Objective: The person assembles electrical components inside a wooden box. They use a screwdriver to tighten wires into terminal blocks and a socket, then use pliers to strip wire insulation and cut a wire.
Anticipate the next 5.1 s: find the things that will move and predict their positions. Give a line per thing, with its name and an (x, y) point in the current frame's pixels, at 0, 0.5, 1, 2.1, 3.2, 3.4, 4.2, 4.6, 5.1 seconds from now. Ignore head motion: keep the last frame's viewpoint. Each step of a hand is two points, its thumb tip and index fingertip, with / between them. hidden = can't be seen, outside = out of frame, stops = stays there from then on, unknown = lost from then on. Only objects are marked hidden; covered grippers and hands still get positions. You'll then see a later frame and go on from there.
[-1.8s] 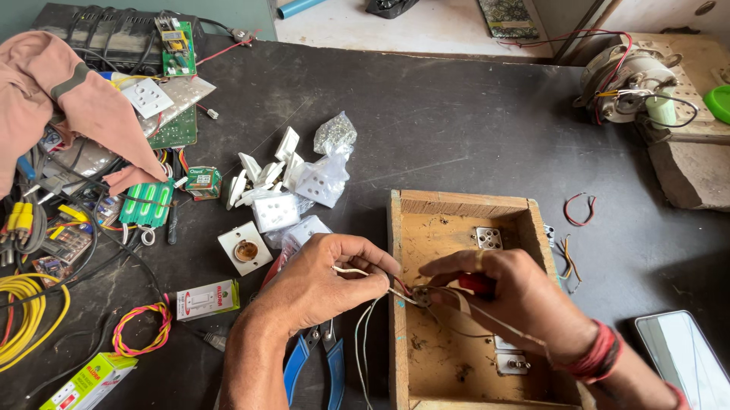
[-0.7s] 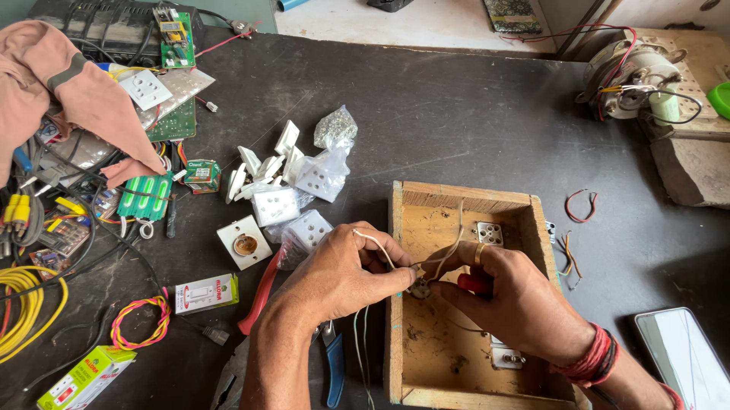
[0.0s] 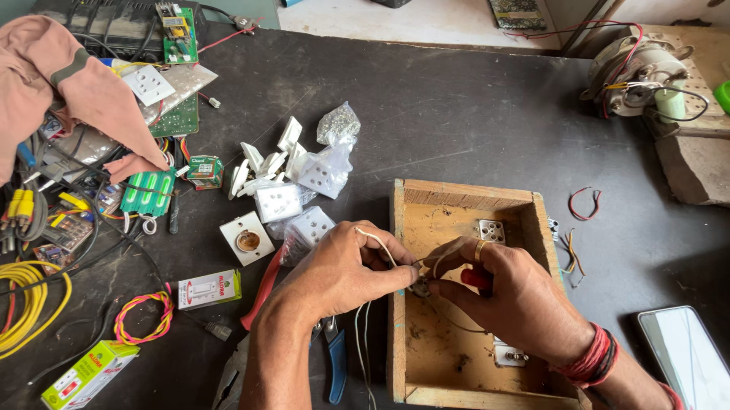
wooden switchboard box: (479, 296) (479, 296) (479, 296) (471, 287) stops
short cream wire: (388, 252) (388, 250) (389, 250) (392, 246) (375, 239) (376, 238) (375, 240) (377, 238) (398, 249)
left hand: (406, 279)/(404, 271) (408, 277)/(406, 267) (407, 278)/(408, 267) (387, 209)/(388, 237) (404, 256)/(381, 251) (408, 256)/(383, 247) (412, 252)/(384, 250) (405, 253)/(384, 256) (388, 264)/(385, 257)
right hand: (437, 289)/(439, 262) (431, 285)/(430, 262) (436, 286)/(430, 262) (440, 275)/(440, 275) (443, 286)/(426, 261) (428, 279)/(433, 264) (440, 288)/(423, 260) stops

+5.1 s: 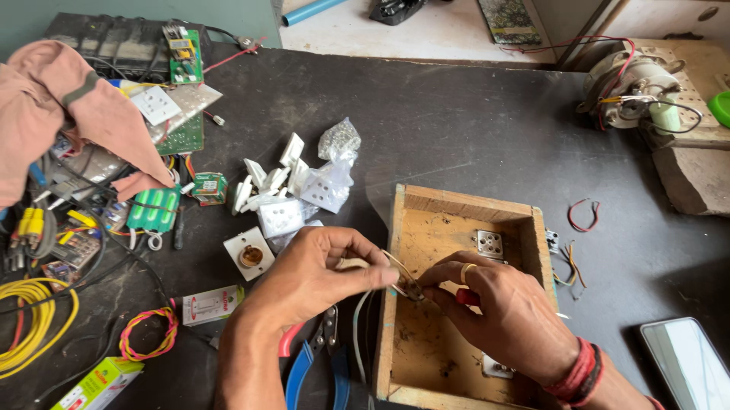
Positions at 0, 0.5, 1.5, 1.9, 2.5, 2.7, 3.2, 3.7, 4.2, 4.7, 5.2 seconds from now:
red-handled screwdriver: (469, 298) (460, 300) (461, 295) (466, 298) (488, 284) (495, 279) (511, 269) (523, 262) (544, 228) (527, 239) (538, 269)
long green wire with pale ends: (357, 339) (295, 344) (184, 352) (235, 117) (250, 122) (256, 143) (261, 162) stops
short cream wire: (398, 265) (415, 222) (415, 222) (415, 222) (415, 222) (415, 222) (453, 271) (465, 271) (476, 284) stops
left hand: (389, 278)/(386, 270) (398, 297)/(398, 262) (112, 207)/(123, 197) (219, 129)/(224, 99) (218, 192)/(254, 215) (175, 216)/(168, 226) (424, 286)/(418, 248) (417, 289)/(423, 264) (420, 287)/(411, 250) (291, 210)/(293, 187) (425, 259)/(386, 229)
right hand: (431, 301)/(423, 273) (425, 307)/(423, 269) (423, 298)/(420, 269) (398, 300)/(411, 261) (295, 39)/(280, 82) (365, 113)/(392, 153) (459, 268)/(476, 261) (482, 260)/(499, 240) (551, 222)/(542, 196) (504, 244)/(484, 226) (516, 229)/(508, 213)

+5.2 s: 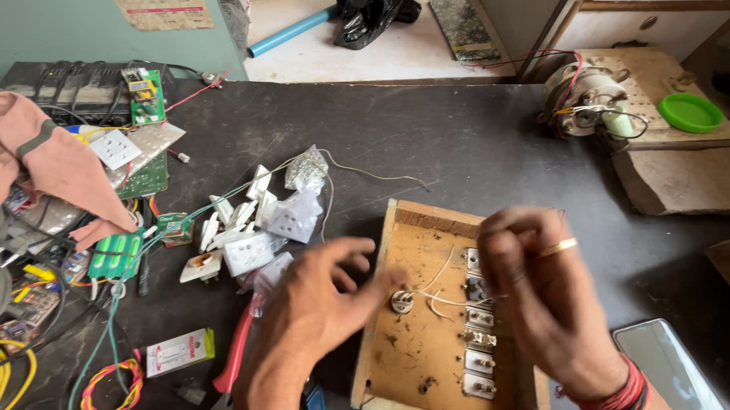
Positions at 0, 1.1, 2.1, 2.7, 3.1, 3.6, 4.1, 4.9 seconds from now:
wooden switchboard box: (447, 312) (451, 313) (478, 291) (494, 295) (452, 301) (449, 314) (452, 310) (453, 310)
red-handled screwdriver: (504, 285) (574, 285) (682, 266) (569, 252) (515, 246) (463, 240) (466, 244) (460, 245)
left hand: (399, 280)/(361, 252) (391, 288)/(363, 253) (399, 286)/(392, 230) (362, 246)/(400, 276) (372, 268)/(385, 288) (388, 259)/(401, 270) (374, 241)/(400, 271) (357, 244)/(400, 263)
right hand: (480, 247)/(472, 231) (529, 321)/(576, 318) (587, 292)/(571, 217) (531, 213)/(540, 253) (538, 224)/(533, 221) (470, 242)/(480, 198) (462, 246)/(486, 200) (452, 249)/(476, 200)

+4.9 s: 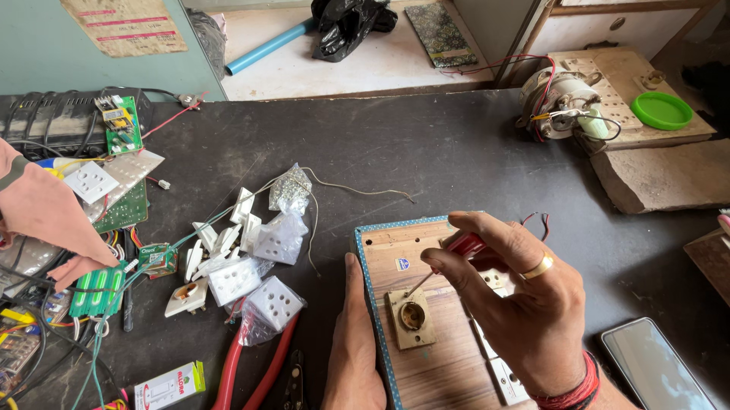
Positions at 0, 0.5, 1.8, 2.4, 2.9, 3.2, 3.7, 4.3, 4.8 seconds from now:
wooden switchboard box: (445, 319) (449, 318) (460, 318) (460, 316) (458, 315) (459, 316) (461, 315) (513, 306) (496, 308)
red-handled screwdriver: (445, 260) (444, 256) (464, 253) (459, 258) (449, 261) (457, 256) (457, 261) (533, 230) (574, 227)
left hand: (345, 260)/(390, 274) (351, 257)/(395, 275) (374, 256)/(394, 245) (370, 264)/(387, 260) (363, 256)/(401, 275) (363, 253)/(404, 272) (365, 256)/(404, 273) (479, 285)/(462, 276) (455, 300)/(430, 283)
right hand: (438, 264)/(458, 215) (438, 260)/(447, 212) (460, 254)/(474, 204) (458, 260)/(462, 208) (453, 276)/(437, 217) (458, 262)/(455, 199) (458, 264)/(462, 206) (556, 227)/(540, 178) (379, 303)/(371, 296)

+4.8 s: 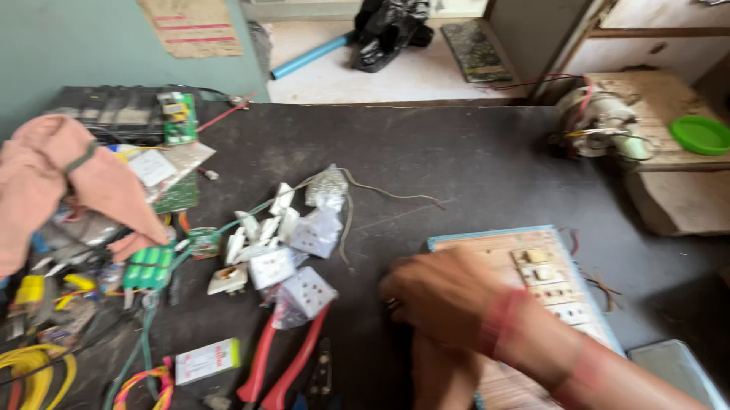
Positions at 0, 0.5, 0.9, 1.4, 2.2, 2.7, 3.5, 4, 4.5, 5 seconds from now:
wooden switchboard box: (519, 321) (472, 327) (476, 314) (472, 323) (479, 338) (479, 334) stops
red-handled screwdriver: (605, 244) (637, 245) (561, 222) (488, 268) (476, 267) (481, 269) (480, 274) (472, 274) (481, 266) (475, 268)
left hand: (477, 310)/(452, 292) (422, 275)/(417, 286) (450, 312)/(389, 239) (387, 260)/(418, 288) (391, 257)/(430, 287) (391, 254)/(427, 284) (393, 252)/(431, 290) (391, 254)/(426, 290) (389, 256)/(420, 285) (390, 261)/(410, 294)
right hand: (403, 305)/(395, 297) (598, 257)/(604, 247) (569, 219)/(542, 188) (492, 270)/(504, 234) (486, 272)/(490, 237) (485, 273)/(500, 231) (482, 276)/(498, 237) (474, 282)/(483, 240) (490, 276)/(487, 227) (490, 282)/(476, 231)

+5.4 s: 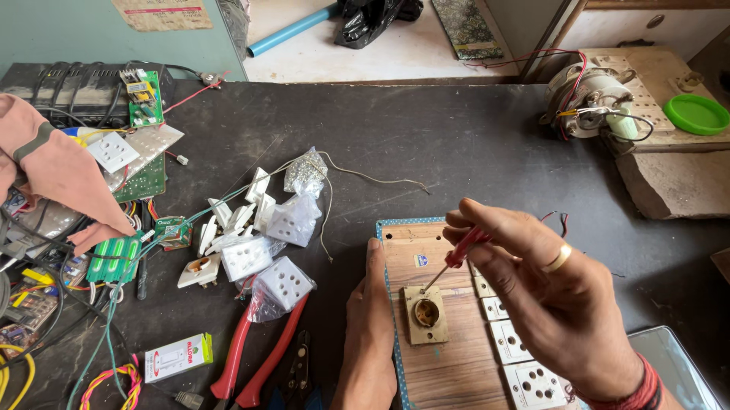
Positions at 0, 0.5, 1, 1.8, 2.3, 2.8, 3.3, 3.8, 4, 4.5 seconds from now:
wooden switchboard box: (462, 317) (476, 276) (426, 319) (427, 313) (427, 315) (427, 311) (429, 307) (428, 319) (433, 319) (429, 323)
red-handled screwdriver: (459, 253) hidden hidden hidden hidden hidden hidden hidden hidden (511, 241)
left hand: (372, 244)/(397, 271) (421, 250)/(441, 222) (429, 301)/(429, 271) (436, 301)/(436, 283) (436, 295)/(425, 294) (433, 310)/(429, 305) (418, 272)/(398, 241) (382, 260)/(363, 255) (389, 255)/(368, 245) (385, 263)/(365, 244)
right hand: (480, 259)/(471, 202) (516, 271)/(496, 235) (496, 269)/(468, 282) (489, 255)/(453, 272) (493, 255)/(455, 272) (491, 256)/(457, 271) (480, 275)/(473, 276) (450, 297)/(462, 295) (447, 293)/(454, 285) (511, 242)/(495, 204)

